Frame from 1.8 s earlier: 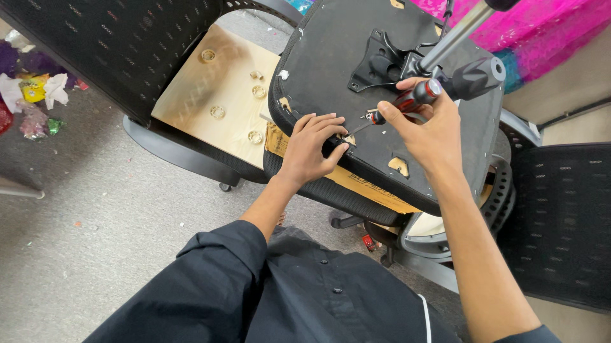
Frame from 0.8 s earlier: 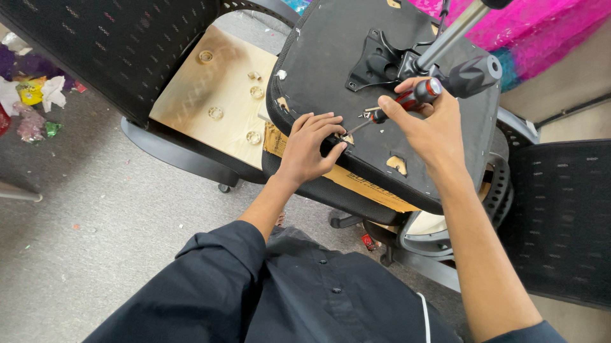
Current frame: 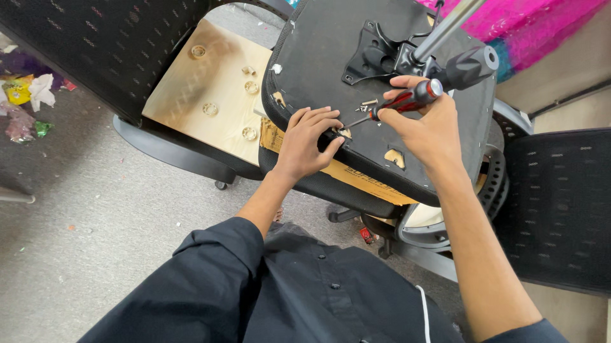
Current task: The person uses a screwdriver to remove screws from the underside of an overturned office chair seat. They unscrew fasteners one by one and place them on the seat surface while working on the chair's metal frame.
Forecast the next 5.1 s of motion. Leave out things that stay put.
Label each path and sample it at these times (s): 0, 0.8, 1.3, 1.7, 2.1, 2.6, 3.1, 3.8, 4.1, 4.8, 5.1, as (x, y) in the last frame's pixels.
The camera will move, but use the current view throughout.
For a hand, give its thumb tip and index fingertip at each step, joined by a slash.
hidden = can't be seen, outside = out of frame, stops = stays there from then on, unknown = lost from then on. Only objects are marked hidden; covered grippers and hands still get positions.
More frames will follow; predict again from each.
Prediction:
right hand: (381, 110)/(392, 86) (385, 104)/(400, 85) (380, 100)/(399, 79) (387, 105)/(403, 68) (391, 97)/(402, 88) (399, 87)/(408, 88) (382, 111)/(384, 93) (384, 95)/(392, 93) (389, 107)/(389, 91) (387, 112)/(385, 79) (390, 91)/(397, 90)

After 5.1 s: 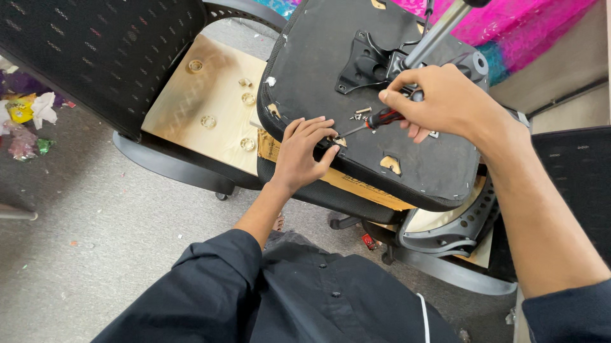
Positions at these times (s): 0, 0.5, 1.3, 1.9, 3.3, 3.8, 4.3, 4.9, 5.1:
right hand: (383, 98)/(391, 97) (371, 105)/(383, 104) (387, 119)/(382, 102) (384, 111)/(386, 98) (387, 116)/(386, 99) (383, 111)/(393, 108) (377, 122)/(381, 108) (378, 124)/(379, 98) (381, 110)/(392, 105)

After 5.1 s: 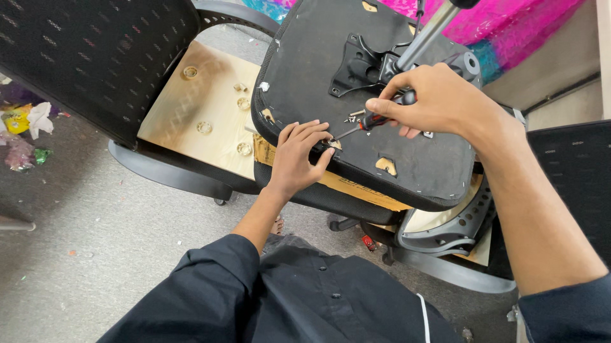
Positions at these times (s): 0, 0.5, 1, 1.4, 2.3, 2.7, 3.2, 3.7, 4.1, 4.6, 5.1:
right hand: (374, 112)/(384, 107) (371, 124)/(372, 100) (372, 126)/(370, 96) (375, 117)/(377, 99) (377, 111)/(378, 80) (368, 104)/(377, 81) (372, 124)/(370, 83) (372, 117)/(371, 83) (371, 104)/(378, 82) (367, 118)/(368, 74) (373, 115)/(370, 75)

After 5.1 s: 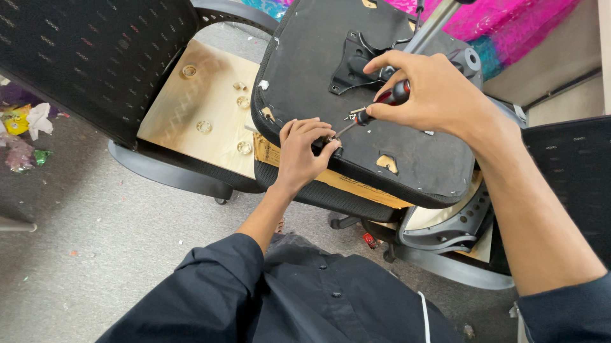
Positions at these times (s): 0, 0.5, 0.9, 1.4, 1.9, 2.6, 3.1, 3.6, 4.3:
red and black screwdriver: (375, 108) (377, 120) (375, 109) (375, 112) (377, 112) (378, 111) (378, 111) (377, 110) (370, 111)
right hand: (373, 113)/(370, 72) (373, 107)/(376, 78) (363, 114)/(369, 73) (372, 116)/(367, 83) (370, 106)/(374, 88) (372, 101)/(376, 88) (367, 117)/(372, 88) (377, 115)/(372, 84) (366, 101)/(372, 85)

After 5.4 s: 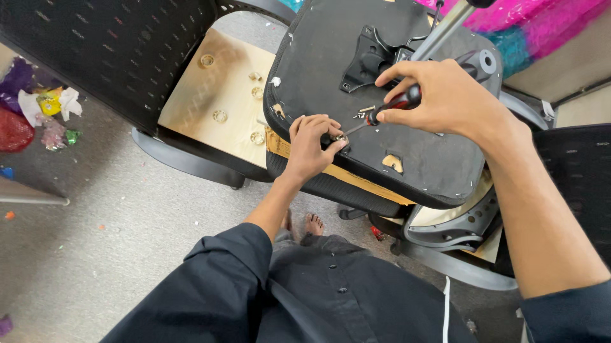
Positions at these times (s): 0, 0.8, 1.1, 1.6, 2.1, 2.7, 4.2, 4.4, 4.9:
right hand: (379, 115)/(381, 78) (380, 123)/(384, 84) (378, 118)/(385, 80) (379, 112)/(379, 76) (376, 97)/(385, 80) (376, 109)/(381, 76) (378, 98)/(387, 76) stops

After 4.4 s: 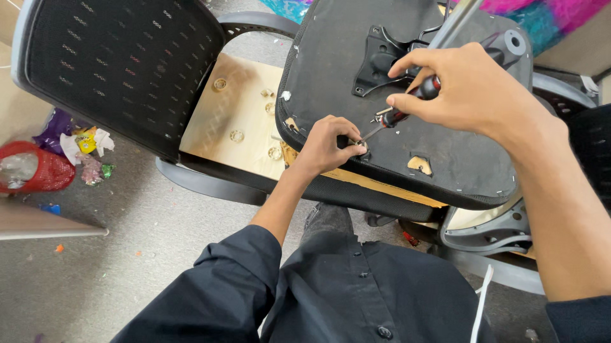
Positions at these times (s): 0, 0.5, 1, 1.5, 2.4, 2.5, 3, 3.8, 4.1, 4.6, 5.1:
right hand: (396, 103)/(397, 73) (391, 102)/(404, 76) (392, 116)/(396, 76) (396, 121)/(395, 77) (385, 123)/(397, 93) (386, 114)/(406, 101) (400, 126)/(403, 97) (395, 122)/(402, 96) (401, 113)/(403, 92) (389, 107)/(399, 88) (400, 123)/(399, 87)

